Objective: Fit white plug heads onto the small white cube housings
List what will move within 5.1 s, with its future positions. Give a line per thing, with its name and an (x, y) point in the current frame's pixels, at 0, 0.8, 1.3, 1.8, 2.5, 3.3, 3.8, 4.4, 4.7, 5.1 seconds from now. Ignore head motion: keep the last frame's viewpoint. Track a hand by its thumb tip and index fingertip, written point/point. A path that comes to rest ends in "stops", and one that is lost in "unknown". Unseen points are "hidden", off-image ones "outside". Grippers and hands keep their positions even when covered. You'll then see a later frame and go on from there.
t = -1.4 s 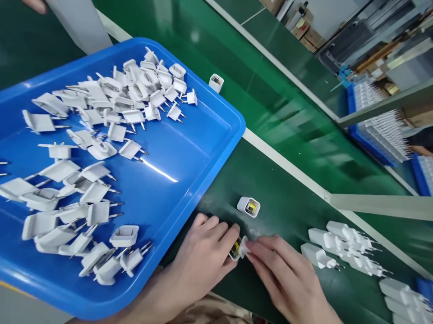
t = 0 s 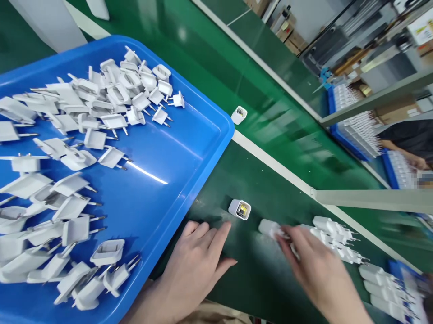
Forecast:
white cube housing: (268, 229) (284, 240) (295, 249) (295, 249) (295, 249) (295, 249) hidden hidden hidden hidden
white cube housing: (239, 210) (231, 233) (230, 246) (231, 247) (233, 250) (235, 254) (227, 246) (290, 237) stops
white cube housing: (239, 115) (239, 115) (239, 115) (239, 115) (239, 115) (239, 115) (239, 115) (321, 182) (273, 181) (225, 225)
white cube housing: (98, 8) (98, 8) (98, 8) (98, 8) (98, 8) (98, 8) (98, 8) (98, 8) (98, 8) (247, 124)
white two-pin plug head: (279, 233) hidden hidden (311, 256) (311, 256) (311, 256) hidden hidden hidden hidden
white two-pin plug head: hidden (149, 114) (267, 241) (243, 246) (234, 246) (235, 247) (236, 247) hidden hidden hidden
left hand: (228, 250)/(230, 223) (230, 238)/(230, 224) (224, 248)/(227, 231) (224, 246)/(229, 238) (225, 245)/(231, 237) (227, 245)/(232, 236) (229, 246)/(233, 236) (256, 264)/(261, 241) (238, 249)/(242, 222) (214, 232)/(235, 219)
right hand: (280, 238)/(279, 237) (151, 128)/(145, 112) (266, 243)/(255, 222) (251, 259)/(225, 249) (250, 252)/(232, 246) unknown

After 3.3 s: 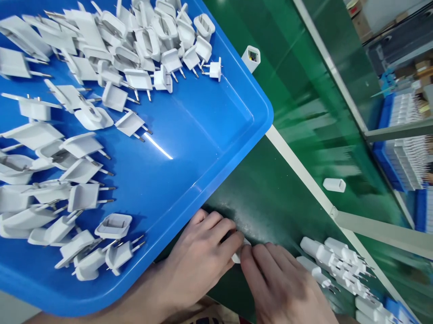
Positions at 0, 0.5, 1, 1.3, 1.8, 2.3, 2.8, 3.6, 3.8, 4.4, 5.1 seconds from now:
white cube housing: (237, 254) (230, 244) (298, 251) stops
white cube housing: (334, 185) (334, 185) (358, 208) (307, 198) (237, 247) (230, 266) (232, 261) (235, 254) (238, 251) (241, 252) (333, 261)
white cube housing: (251, 59) (251, 59) (251, 59) (251, 59) (292, 117) (251, 186) stops
white two-pin plug head: (114, 226) (114, 226) (114, 226) (114, 226) (114, 226) (114, 226) (168, 240) (242, 259) (246, 257) (242, 254) hidden
left hand: (235, 247)/(241, 239) (238, 250)/(244, 240) (261, 274)/(273, 253) (246, 254)/(259, 230) (223, 230)/(250, 223) (229, 246)/(233, 242) (228, 250)/(234, 230) (224, 243)/(228, 245) (225, 245)/(228, 249) (231, 244)/(233, 244) (245, 256)/(242, 228)

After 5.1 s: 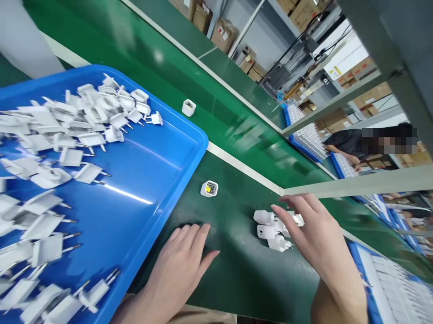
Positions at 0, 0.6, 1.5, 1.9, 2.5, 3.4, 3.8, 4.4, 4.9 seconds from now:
white cube housing: (209, 189) (206, 231) (209, 237) (207, 237) (209, 240) stops
white two-pin plug head: (88, 173) (88, 173) (88, 173) (104, 181) (212, 239) (207, 228) stops
left hand: (214, 245)/(209, 226) (198, 239)/(207, 215) (208, 247)/(205, 231) (203, 243)/(209, 229) (201, 240)/(209, 227) (203, 242)/(212, 227) (203, 242)/(213, 228) (205, 241)/(214, 225) (208, 239)/(214, 226)
right hand: (276, 207)/(278, 201) (213, 143)/(208, 131) (148, 182)/(149, 164) (109, 183)/(99, 175) (222, 238)/(206, 230) (223, 233)/(206, 235) (223, 235)/(207, 235) (221, 234)/(208, 240) (219, 236)/(207, 237)

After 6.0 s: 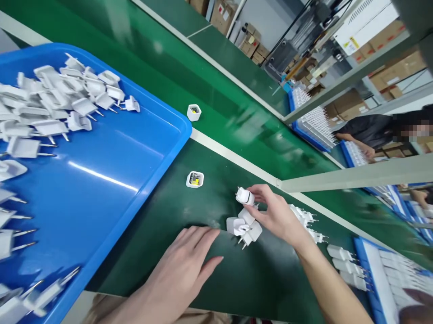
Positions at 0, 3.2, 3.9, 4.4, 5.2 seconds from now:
white cube housing: (195, 179) hidden (185, 239) (185, 240) hidden
white two-pin plug head: (46, 297) (137, 257) (184, 237) (185, 231) hidden
left hand: (218, 251)/(223, 233) (175, 239)/(180, 234) (184, 236)/(184, 232) (181, 238)/(186, 230) (183, 233)/(185, 221)
right hand: (245, 202)/(246, 192) (126, 281)/(105, 260) (183, 240)/(183, 240) (195, 236)/(177, 240) (247, 196)/(254, 191)

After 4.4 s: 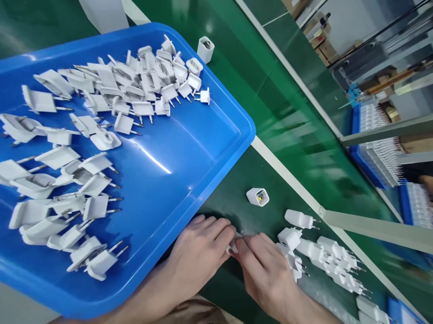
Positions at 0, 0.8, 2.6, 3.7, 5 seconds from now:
white cube housing: (258, 196) (258, 196) (232, 234) (228, 236) (230, 237)
left hand: (226, 242)/(233, 236) (233, 241)/(236, 229) (237, 248)/(237, 218) (220, 241)/(234, 233) (233, 239)/(240, 229)
right hand: (247, 249)/(231, 248) (308, 226)/(308, 219) (147, 211)/(113, 219) (243, 254)/(233, 241) (309, 292)/(318, 259)

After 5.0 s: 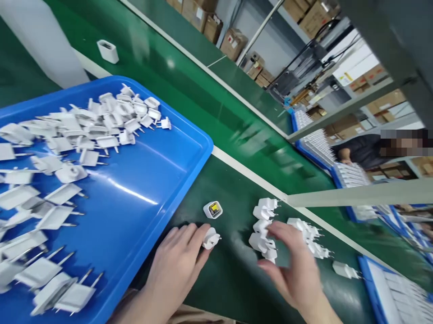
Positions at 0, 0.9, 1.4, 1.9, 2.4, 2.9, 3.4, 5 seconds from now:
white cube housing: (213, 210) (216, 231) (214, 236) (213, 240) (211, 246) (212, 249) (214, 254) (215, 255)
white cube housing: (108, 51) (108, 51) (139, 66) (201, 112) (234, 205) stops
white two-pin plug head: hidden hidden hidden hidden hidden (147, 148) (221, 254) hidden
right hand: (262, 253)/(265, 227) (201, 132)/(196, 110) (140, 80)/(141, 70) (198, 117)/(196, 106) (202, 189)/(199, 171) (151, 151)/(145, 144) (226, 259)/(220, 254) unknown

